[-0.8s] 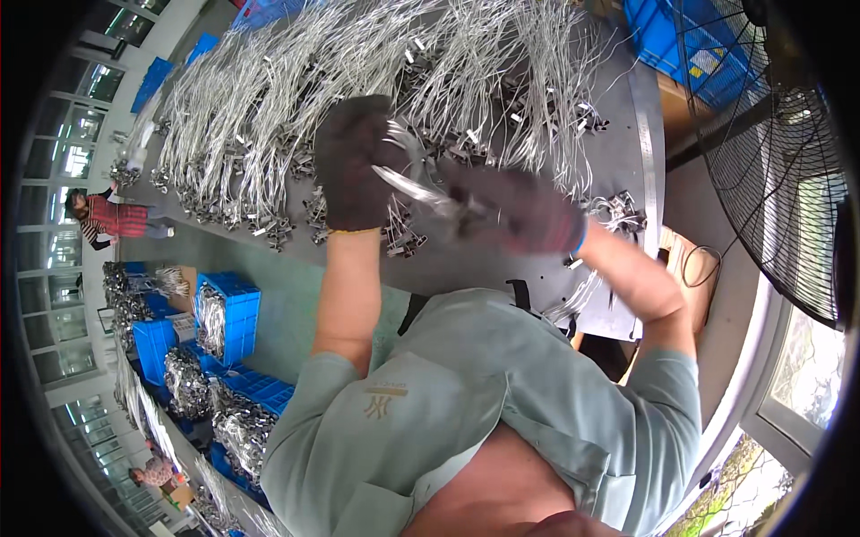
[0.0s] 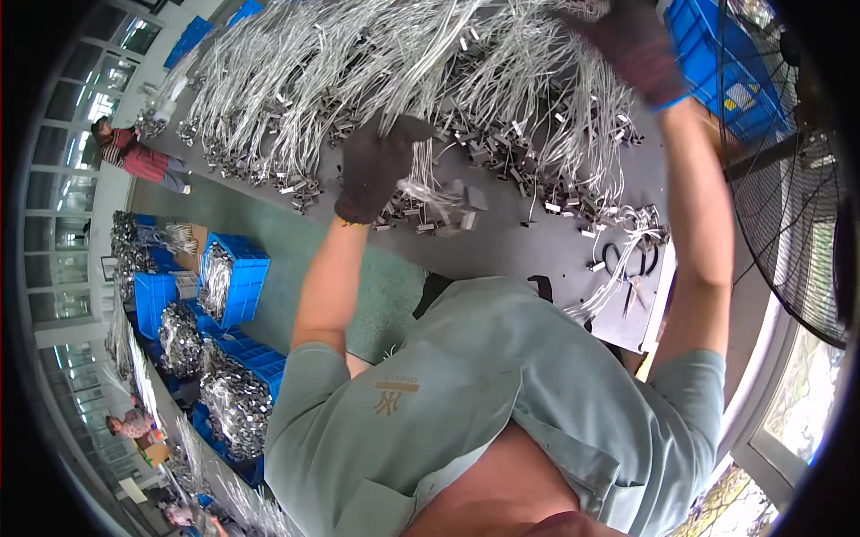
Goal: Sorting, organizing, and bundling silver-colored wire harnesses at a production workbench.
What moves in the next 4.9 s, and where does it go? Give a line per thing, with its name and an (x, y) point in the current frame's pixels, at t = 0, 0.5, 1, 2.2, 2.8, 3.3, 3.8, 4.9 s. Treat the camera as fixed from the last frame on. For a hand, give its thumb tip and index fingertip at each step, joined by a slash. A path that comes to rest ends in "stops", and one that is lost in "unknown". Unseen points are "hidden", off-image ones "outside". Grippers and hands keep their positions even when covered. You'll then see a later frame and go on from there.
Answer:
bundle of silver wire harnesses: (615, 262) (615, 262) (615, 262) (616, 171) (472, 137) (522, 164) (505, 167) (405, 206)
single silver wire harness: hidden (461, 175) (563, 128) hidden hidden hidden hidden hidden
left hand: (413, 132)/(425, 131) (374, 98)/(373, 86) (255, 39)/(268, 37) (580, 180)/(580, 159) (443, 138)/(448, 114) (477, 158)/(479, 130) (489, 140)/(495, 117) (390, 161)/(387, 151)
right hand: (548, 12)/outside (484, 219)/(491, 200) (585, 203)/(583, 165) (616, 204)/(621, 183) (633, 232)/(646, 212) (656, 237)/(670, 224) (507, 203)/(506, 148) (492, 166)/(503, 146)

